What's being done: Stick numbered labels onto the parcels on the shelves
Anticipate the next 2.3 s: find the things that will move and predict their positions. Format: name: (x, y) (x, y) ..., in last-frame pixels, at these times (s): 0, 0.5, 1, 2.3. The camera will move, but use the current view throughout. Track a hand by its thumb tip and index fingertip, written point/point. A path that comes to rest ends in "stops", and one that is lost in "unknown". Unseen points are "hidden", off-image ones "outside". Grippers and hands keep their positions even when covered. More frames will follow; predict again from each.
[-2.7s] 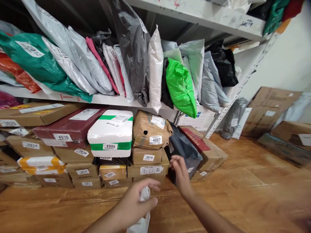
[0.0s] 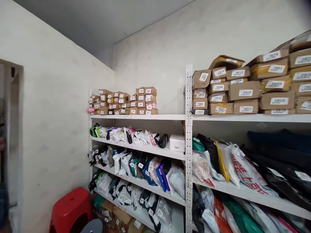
strip of numbered labels: hidden hidden (147, 163) (154, 157)
white label 4020: hidden hidden (162, 149) (161, 140)

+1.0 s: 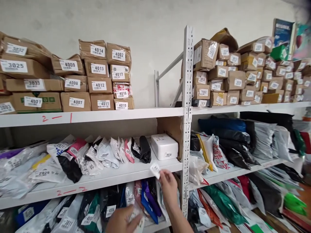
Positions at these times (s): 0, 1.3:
strip of numbered labels: (139, 226) (139, 187)
black rolled plastic parcel: (145, 149) (139, 145)
white label 4020: (155, 170) (141, 150)
left hand: (142, 202)/(137, 213) (137, 159)/(139, 161)
right hand: (158, 172)/(158, 174) (142, 147)/(142, 144)

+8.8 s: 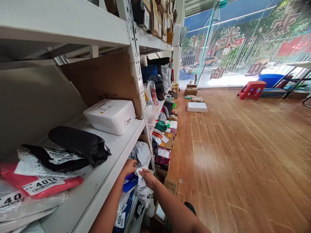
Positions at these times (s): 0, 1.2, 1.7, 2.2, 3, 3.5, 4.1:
strip of numbered labels: (142, 188) hidden (146, 189) (159, 188) (156, 169) (153, 188) outside
white label 4015: hidden hidden (141, 171) (153, 171) (149, 156) (143, 151) (145, 150)
white label 4006: hidden hidden hidden (156, 179) (153, 163) (149, 176) (134, 218)
white label 4007: hidden hidden hidden (159, 187) (155, 186) (152, 185) (139, 232)

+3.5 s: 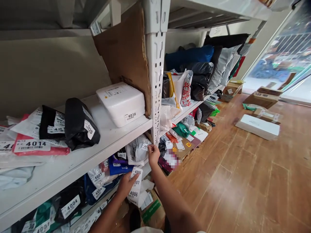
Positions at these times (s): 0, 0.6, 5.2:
strip of numbered labels: (136, 186) (106, 213) hidden
white label 4006: (138, 173) (108, 197) hidden
white label 4007: (136, 183) (106, 210) hidden
left hand: (138, 173)/(137, 176) (107, 199)/(110, 201) unknown

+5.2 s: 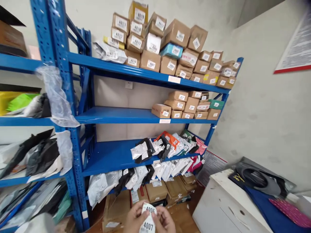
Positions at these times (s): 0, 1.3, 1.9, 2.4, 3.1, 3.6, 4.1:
strip of numbered labels: (148, 225) (143, 167) (142, 162) (143, 162) (139, 166) (135, 167) (136, 167)
white label 4006: (150, 210) hidden (149, 151) stops
white label 4007: (148, 227) (142, 158) (144, 157) (144, 152) (146, 148) stops
left hand: (148, 210)/(149, 203) (142, 156)/(141, 158) (144, 153)/(144, 158) (143, 150)/(144, 156) (142, 158)/(142, 159) (137, 158)/(138, 160) (139, 158)/(139, 160)
right hand: (154, 204)/(154, 204) (151, 151)/(153, 148) (145, 151)/(145, 152) (145, 150)/(144, 151) (147, 148)/(146, 147) (145, 148)/(146, 148) (147, 146)/(149, 150)

